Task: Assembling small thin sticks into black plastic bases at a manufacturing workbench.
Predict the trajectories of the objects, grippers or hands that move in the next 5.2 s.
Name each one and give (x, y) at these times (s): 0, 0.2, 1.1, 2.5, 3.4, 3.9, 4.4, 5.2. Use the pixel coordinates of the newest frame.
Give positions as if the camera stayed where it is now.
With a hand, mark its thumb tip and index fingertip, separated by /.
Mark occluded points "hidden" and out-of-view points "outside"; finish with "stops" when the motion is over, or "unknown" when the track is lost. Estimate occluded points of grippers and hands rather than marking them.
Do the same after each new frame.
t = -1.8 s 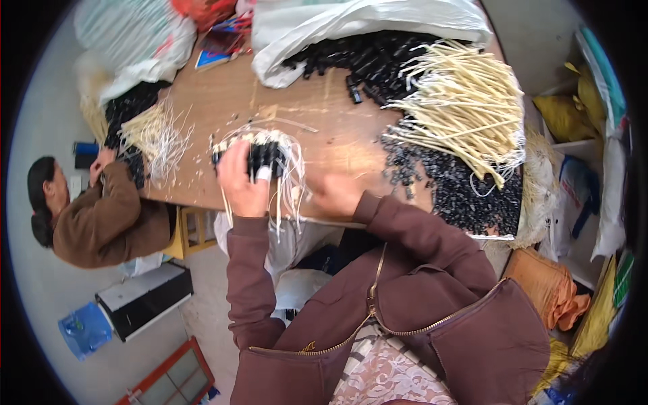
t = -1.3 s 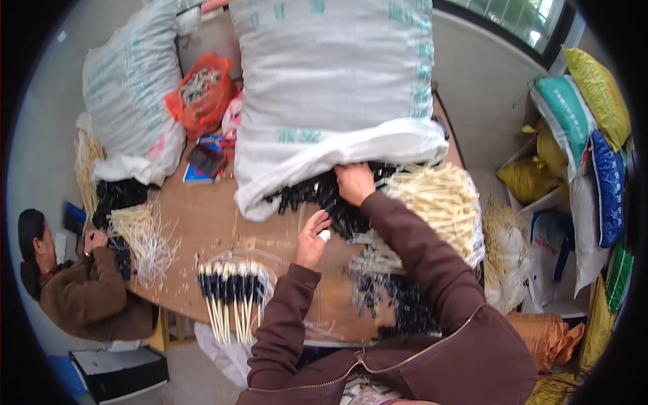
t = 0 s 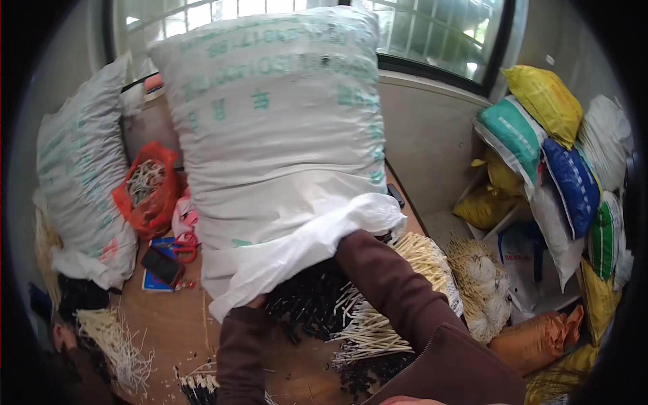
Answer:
heap of black plastic bases: (309, 297) (300, 290) (302, 311) (313, 363) stops
large white woven sack: (283, 152) (283, 146) (278, 157) (296, 392) stops
thin cream stick with string: hidden hidden hidden (393, 338) (363, 387) (385, 379) (369, 390) outside
black plastic base: hidden hidden hidden (301, 364) (327, 377) (348, 385) (338, 387) (359, 394)
left hand: (239, 270)/(235, 254) (247, 242)/(245, 229) (279, 296)/(259, 278) (294, 368)/(305, 358) (321, 380)/(329, 371) (340, 386)/(353, 376) (343, 388)/(344, 381) (351, 402)/(358, 386)
right hand: (297, 226)/(295, 211) (286, 226)/(284, 211) (272, 278)/(269, 256) (396, 342)/(396, 341) (378, 387)/(369, 383) (394, 375)/(390, 365) (420, 387)/(412, 385) (381, 389)/(378, 386)

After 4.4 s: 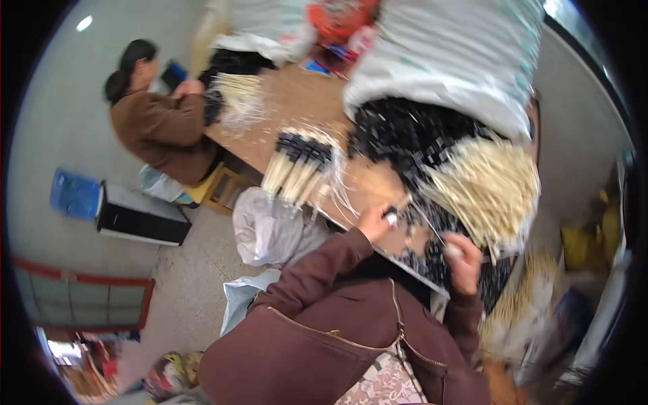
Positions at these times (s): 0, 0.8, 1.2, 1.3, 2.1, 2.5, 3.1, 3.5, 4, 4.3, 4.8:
thin cream stick with string: (410, 229) (381, 221) (381, 225) (381, 225) (382, 229) (380, 235) (380, 230) (387, 241) (390, 238) (388, 230) (377, 231)
black plastic base: (390, 213) (401, 226) (403, 229) (401, 228) (402, 232) (398, 240) (399, 235) (397, 243) (403, 238) (400, 237) (396, 235)
left hand: (392, 217)/(398, 212) (389, 227)/(406, 218) (391, 230)/(410, 221) (391, 230)/(408, 220) (391, 236)/(410, 223) (390, 244)/(411, 231) (393, 231)/(401, 231) (378, 210)/(391, 202) (380, 199)/(389, 191) (425, 240)/(434, 236) (357, 211)/(362, 205)
right hand: (450, 248)/(445, 244) (419, 235)/(420, 230) (415, 239)/(415, 234) (417, 239)/(417, 234) (416, 239)/(414, 237) (407, 246)/(406, 236) (408, 239)/(409, 230) (413, 242)/(411, 238) (416, 233)/(412, 236) (422, 230)/(418, 230) (409, 230)/(406, 235)

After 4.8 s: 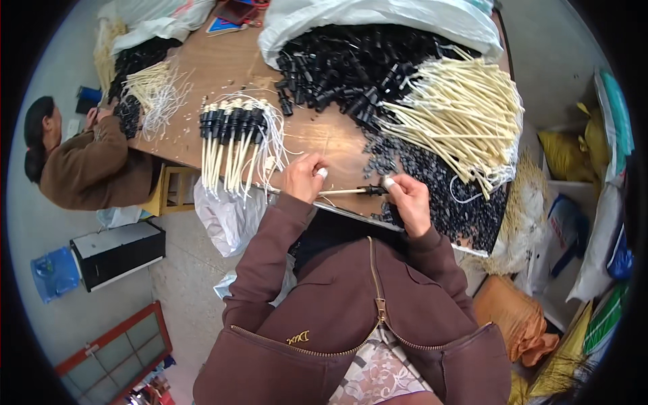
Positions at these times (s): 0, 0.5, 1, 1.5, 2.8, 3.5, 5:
bunch of assembled sticks with black bases: (231, 133) (231, 133) (231, 133) (231, 133) (231, 133) (231, 133) (246, 136)
thin cream stick with string: (349, 191) (359, 191) (365, 187) (352, 188) (335, 180) (348, 186) (207, 163)
black plastic base: (372, 190) (378, 190) (380, 188) (374, 189) (368, 178) (374, 182) (210, 128)
left hand: (319, 173)/(323, 165) (332, 153)/(336, 146) (356, 152)/(369, 142) (315, 157)/(322, 143) (370, 179)/(381, 159) (367, 189)/(383, 172) (233, 125)/(221, 111)
right hand: (385, 182)/(383, 187) (392, 184)/(389, 186) (393, 184)/(390, 186) (387, 185)/(384, 186) (382, 181)/(379, 179) (400, 178)/(393, 174) (324, 237)/(311, 219)

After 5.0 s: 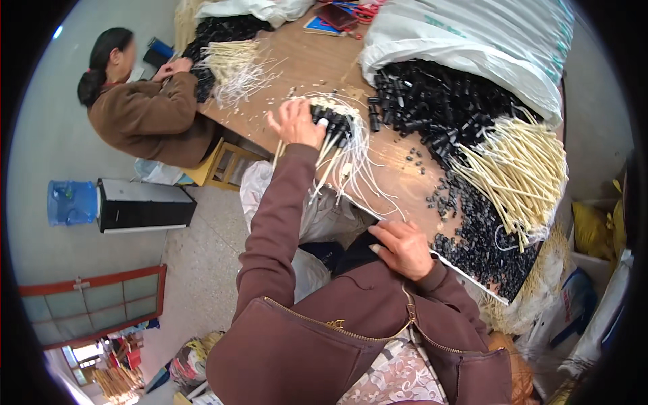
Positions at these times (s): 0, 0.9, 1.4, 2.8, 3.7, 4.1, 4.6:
bunch of assembled sticks with black bases: (326, 134) (314, 129) stops
thin cream stick with string: hidden (523, 204) (452, 193) (447, 188) (429, 228) (419, 192) (429, 205)
black plastic base: hidden (424, 151) (420, 182) (406, 213) (395, 234) (368, 212) (388, 187)
left hand: (317, 120)/(309, 103) (411, 151)/(425, 141) (415, 188)/(430, 176) (401, 218)/(410, 210) (388, 241)/(396, 235) (368, 224)/(366, 205) (392, 195)/(395, 177)
right hand: (378, 247)/(374, 227) (521, 189)/(521, 187) (461, 207)/(461, 194) (476, 202)/(466, 190) (440, 238)/(428, 234) (441, 211)/(433, 209) (450, 226)/(444, 217)

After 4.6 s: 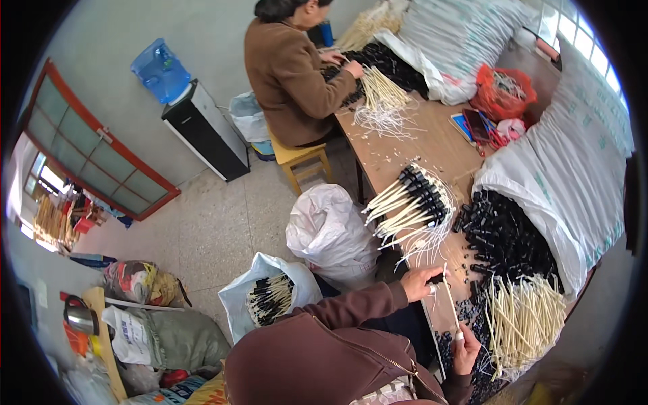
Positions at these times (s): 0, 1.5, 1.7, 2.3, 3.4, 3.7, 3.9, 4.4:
thin cream stick with string: (453, 309) (471, 328) (463, 304) (454, 302) (444, 301) (431, 293) (436, 297) (427, 299)
black plastic base: (436, 277) (455, 322) (454, 303) (451, 302) (443, 301) (442, 301) (441, 301) (443, 312)
left hand: (435, 285)/(446, 273) (450, 329)/(464, 322) (449, 310)/(456, 303) (451, 310)/(453, 303) (435, 311)/(443, 299) (429, 301)/(440, 294) (430, 300)/(448, 297) (431, 309)/(453, 304)
right hand: (458, 333)/(457, 324) (493, 339)/(517, 330) (501, 346)/(503, 337) (451, 322)/(457, 313) (442, 316)/(441, 312) (451, 316)/(448, 312) stops

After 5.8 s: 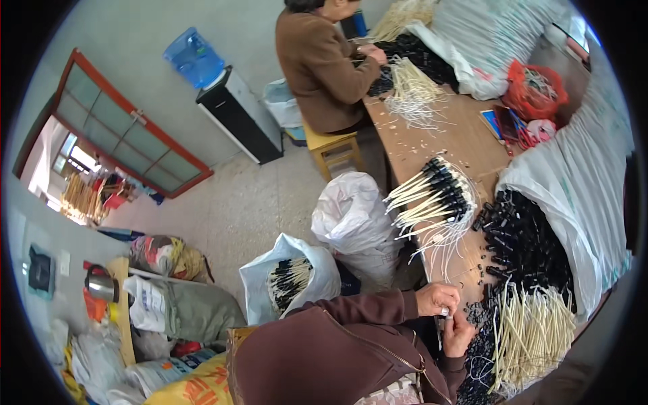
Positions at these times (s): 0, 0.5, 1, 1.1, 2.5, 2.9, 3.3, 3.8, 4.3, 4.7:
thin cream stick with string: (441, 289) (444, 295) (448, 287) (448, 287) (445, 285) (431, 279) (407, 239) (393, 175) (405, 163) (405, 163)
black plastic base: (446, 313) (460, 305) (467, 303) (468, 303) (464, 298) (455, 299) (437, 224) (411, 153) (429, 155) (429, 155)
left hand: (448, 311)/(450, 310) (459, 250)/(465, 246) (469, 291)/(477, 290) (470, 297)/(478, 295) (456, 300)/(465, 296) (447, 296)/(457, 292) (426, 251)/(436, 244) (409, 156)/(411, 143) (460, 241)/(477, 239) (474, 281)/(489, 286)
right hand: (450, 313)/(450, 309) (467, 310)/(466, 308) (469, 305)/(465, 307) (468, 305)/(464, 306) (465, 319)/(471, 302) (454, 306)/(457, 297) (449, 273)/(455, 259) (415, 287)/(419, 283) (436, 295)/(443, 290) (492, 328)/(494, 328)

